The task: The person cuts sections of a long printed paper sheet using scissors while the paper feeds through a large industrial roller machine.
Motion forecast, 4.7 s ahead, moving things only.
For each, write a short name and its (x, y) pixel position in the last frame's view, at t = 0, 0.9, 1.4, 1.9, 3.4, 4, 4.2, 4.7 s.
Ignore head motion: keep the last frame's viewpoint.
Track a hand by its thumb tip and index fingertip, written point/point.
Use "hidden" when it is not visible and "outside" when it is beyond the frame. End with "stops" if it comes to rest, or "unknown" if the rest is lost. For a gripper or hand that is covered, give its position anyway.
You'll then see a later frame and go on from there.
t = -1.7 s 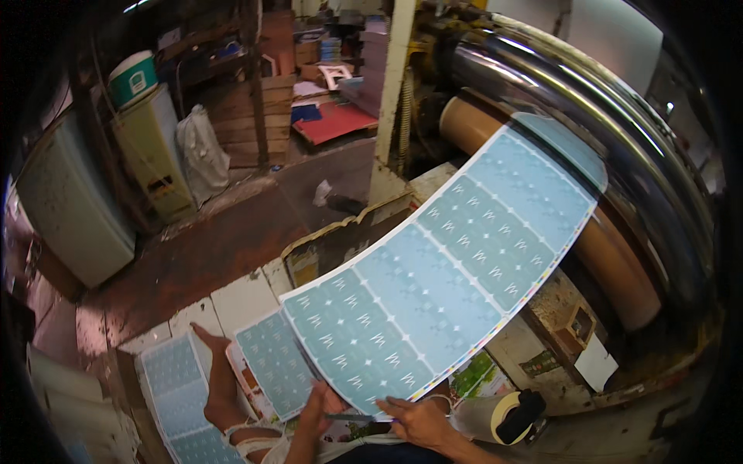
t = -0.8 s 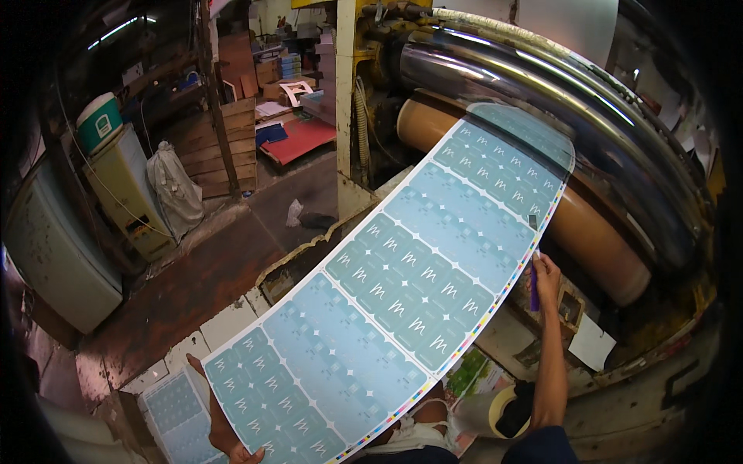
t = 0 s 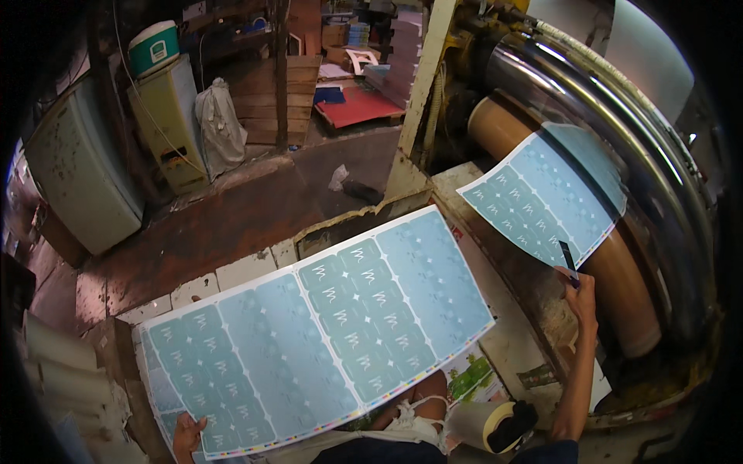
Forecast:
purple-handled knife: (571, 271) (514, 337) (481, 370) (436, 389) (602, 251) (586, 274) (583, 283) (599, 260)
blue-green printed sheet: (313, 336) (338, 313) (343, 315) (332, 324) hidden hidden hidden hidden
blue-green printed sheet: (546, 200) (515, 230) (511, 243) (507, 244) (450, 263) (405, 307) (379, 318) (359, 329)
blue-green printed sheet: hidden hidden hidden hidden (579, 157) (566, 175) (561, 188) (568, 185)
left hand: (209, 417)/(205, 417) (265, 372)/(236, 352) (290, 399)/(263, 359) (320, 319)/(304, 289) (320, 373)/(308, 357) (262, 404)/(254, 387) (247, 409)/(239, 394) (229, 415)/(224, 405)
right hand: (567, 279)/(560, 268) (518, 345)/(508, 316) (493, 378)/(482, 347) (455, 397)/(445, 365) (609, 245)/(599, 246) (581, 270)/(585, 273) (581, 280)/(586, 282) (597, 256)/(597, 239)

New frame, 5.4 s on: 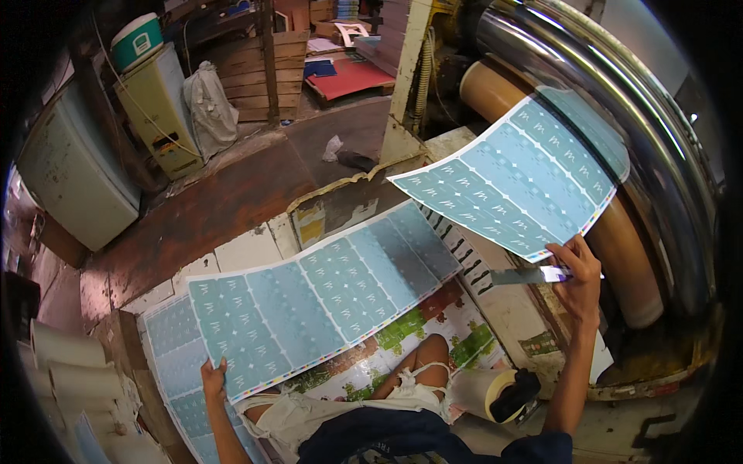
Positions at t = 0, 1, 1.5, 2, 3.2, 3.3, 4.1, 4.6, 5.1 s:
purple-handled knife: (541, 275) (444, 381) (399, 404) (591, 231) (568, 286) (542, 282) (521, 295) (486, 341) (458, 363)
blue-green printed sheet: (319, 299) (321, 304) (292, 310) (292, 310) hidden hidden hidden hidden hidden
blue-green printed sheet: (522, 180) (384, 310) (455, 255) (471, 238) (351, 313) (336, 321) (316, 331) (325, 314) (327, 314)
blue-green printed sheet: hidden hidden hidden (585, 132) (540, 178) (534, 185) (525, 218) (487, 248) (478, 255)
left hand: (227, 361)/(226, 355) (286, 381)/(253, 350) (329, 338)/(346, 331) (350, 348)/(341, 334) (226, 407)/(222, 392) (221, 408)/(218, 395) (222, 393)/(217, 387) (253, 364)/(249, 356) (294, 389)/(254, 358)
right hand: (555, 260)/(552, 246) (459, 369)/(450, 349) (410, 402)/(400, 380) (596, 239)/(589, 234) (565, 286)/(578, 272) (556, 285)/(566, 261) (528, 309)/(521, 290) (489, 344)/(481, 329) (470, 369)/(458, 352)

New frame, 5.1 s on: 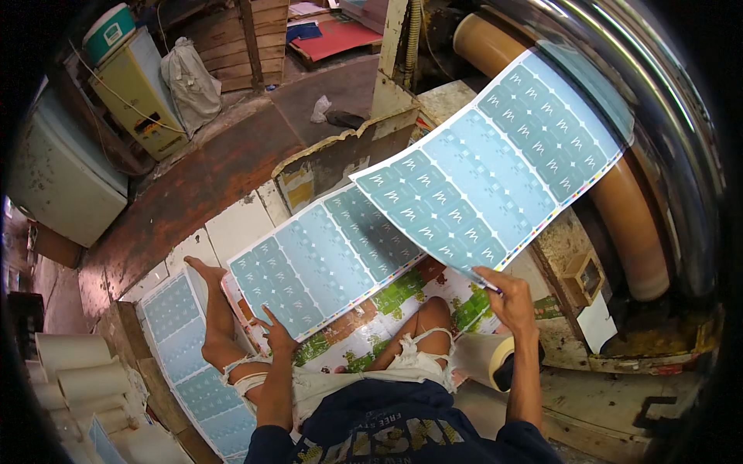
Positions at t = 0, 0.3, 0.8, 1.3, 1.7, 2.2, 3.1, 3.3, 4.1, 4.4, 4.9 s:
purple-handled knife: (482, 282) (440, 310) (449, 297) (613, 173) (590, 194) (583, 181) (577, 192) (527, 236) (465, 277) (438, 292) (433, 297)
blue-green printed sheet: (337, 253) (326, 260) (315, 252) (315, 252) hidden hidden hidden hidden hidden hidden hidden
blue-green printed sheet: (493, 168) (509, 167) (539, 133) (527, 147) (528, 139) (435, 209) (349, 258) (322, 273) (331, 261) (342, 248) (342, 248)
blue-green printed sheet: hidden hidden hidden (581, 91) (579, 94) (558, 108) (530, 132) (485, 164) (485, 171) (486, 176) (480, 177)
left hand: (303, 339)/(261, 307) (322, 325)/(278, 299) (389, 281)/(387, 275) (356, 293)/(352, 282) (345, 296)/(340, 284) (277, 344)/(272, 330) (261, 322)/(256, 314) (253, 324)/(247, 315) (314, 324)/(273, 305) (355, 294)/(338, 279) (384, 254)/(379, 246)
right hand: (494, 289)/(481, 269) (454, 315)/(439, 291) (460, 308)/(455, 303) (619, 163)/(611, 166) (591, 171)/(587, 174) (591, 180)/(596, 157) (581, 209)/(577, 193) (531, 249)/(526, 232) (472, 290)/(469, 267) (455, 297)/(452, 275) (438, 318)/(436, 290)

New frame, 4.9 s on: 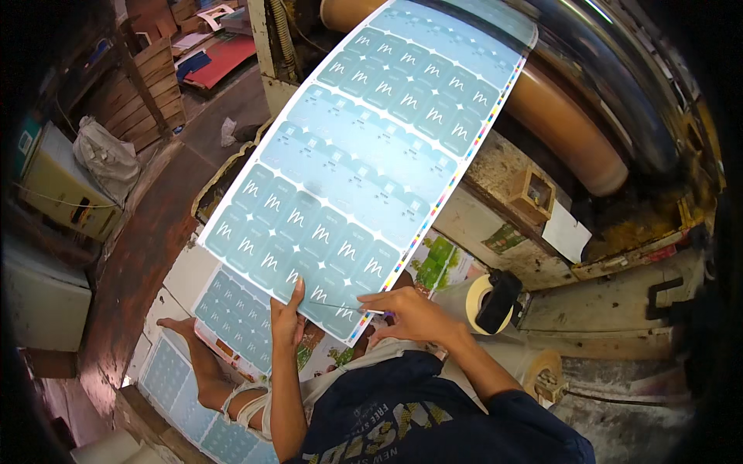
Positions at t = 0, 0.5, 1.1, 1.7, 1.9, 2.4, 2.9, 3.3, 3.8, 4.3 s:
purple-handled knife: (363, 310) (544, 112) (506, 117) (510, 81) (511, 69) (463, 49) (406, 244) (394, 281) (383, 311) (358, 334)
blue-green printed sheet: (371, 162) (371, 166) (358, 178) (340, 217) (314, 223) (301, 269) (278, 278) (284, 281) (271, 294) (253, 317)
blue-green printed sheet: hidden (470, 22) (467, 34) (454, 33) (457, 32) (409, 49) (356, 197) (351, 213) (364, 209) (375, 201)
left hand: (301, 281)/(296, 270) (285, 306)/(267, 293) (271, 334)/(254, 319) (251, 365)/(240, 353) (229, 366)/(219, 354) (238, 374)/(232, 366) (235, 347)/(231, 342) (246, 344)/(221, 352) (292, 352)/(245, 342) (287, 307)/(309, 293)
right hand: (376, 329)/(364, 302) (547, 102)/(538, 100) (504, 104)/(499, 106) (520, 81)/(501, 54) (525, 71)/(508, 52) (480, 51)/(470, 43) (424, 241)/(402, 231) (417, 273)/(395, 261) (400, 308)/(381, 289) (376, 330)/(357, 314)

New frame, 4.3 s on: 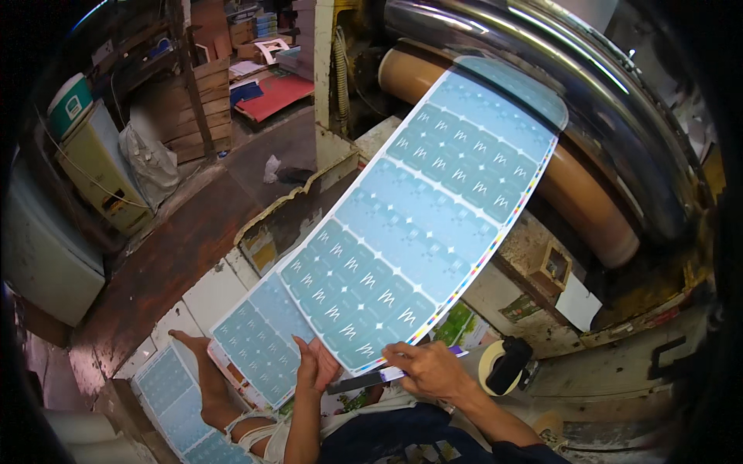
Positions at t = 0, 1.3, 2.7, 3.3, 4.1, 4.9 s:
purple-handled knife: (385, 375) (522, 199) (516, 191) (516, 246) (490, 320) (409, 388)
blue-green printed sheet: (424, 220) (343, 269) (284, 331) (326, 287) (312, 294) (255, 339)
blue-green printed sheet: hidden (484, 109) (472, 126) (476, 132) (470, 138) (433, 172)
left hand: (304, 333)/(332, 322) (234, 412)/(216, 394) (209, 447)/(196, 439) (264, 365)/(258, 361) (325, 390)/(265, 389) (344, 331)/(339, 320)
right hand: (409, 373)/(388, 351) (525, 183)/(517, 189) (523, 198)/(506, 178) (507, 252)/(500, 225) (490, 320)/(468, 291) (421, 388)/(396, 370)

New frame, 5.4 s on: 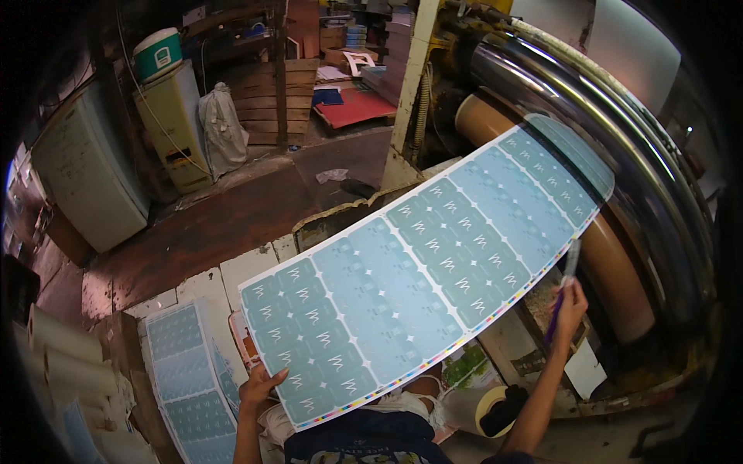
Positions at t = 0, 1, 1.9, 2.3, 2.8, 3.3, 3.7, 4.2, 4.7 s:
purple-handled knife: (564, 290) (559, 255) (494, 271) (395, 349) (412, 390) (339, 413) (331, 422) (392, 412) (561, 264)
blue-green printed sheet: (418, 278) (393, 310) (318, 295) (306, 318) (293, 318) (265, 323) (196, 328) (196, 328) hidden
blue-green printed sheet: (555, 172) (555, 187) (457, 186) (393, 253) (369, 260) (367, 270) (397, 258) (414, 259) (396, 265)
left hand: (285, 372)/(288, 363) (263, 392)/(263, 387) (230, 342)/(228, 336) (249, 380)/(217, 349) (245, 397)/(221, 366) (251, 388)/(213, 360) (275, 352)/(289, 347) (273, 363)/(277, 354) (230, 359)/(225, 347)
right hand: (570, 281)/(565, 277) (577, 264)/(571, 237) (503, 277)/(483, 250) (421, 360)/(395, 329) (387, 383)/(384, 363) (355, 421)/(331, 389) (343, 427)/(320, 396) (388, 434)/(395, 423) (565, 252)/(561, 249)

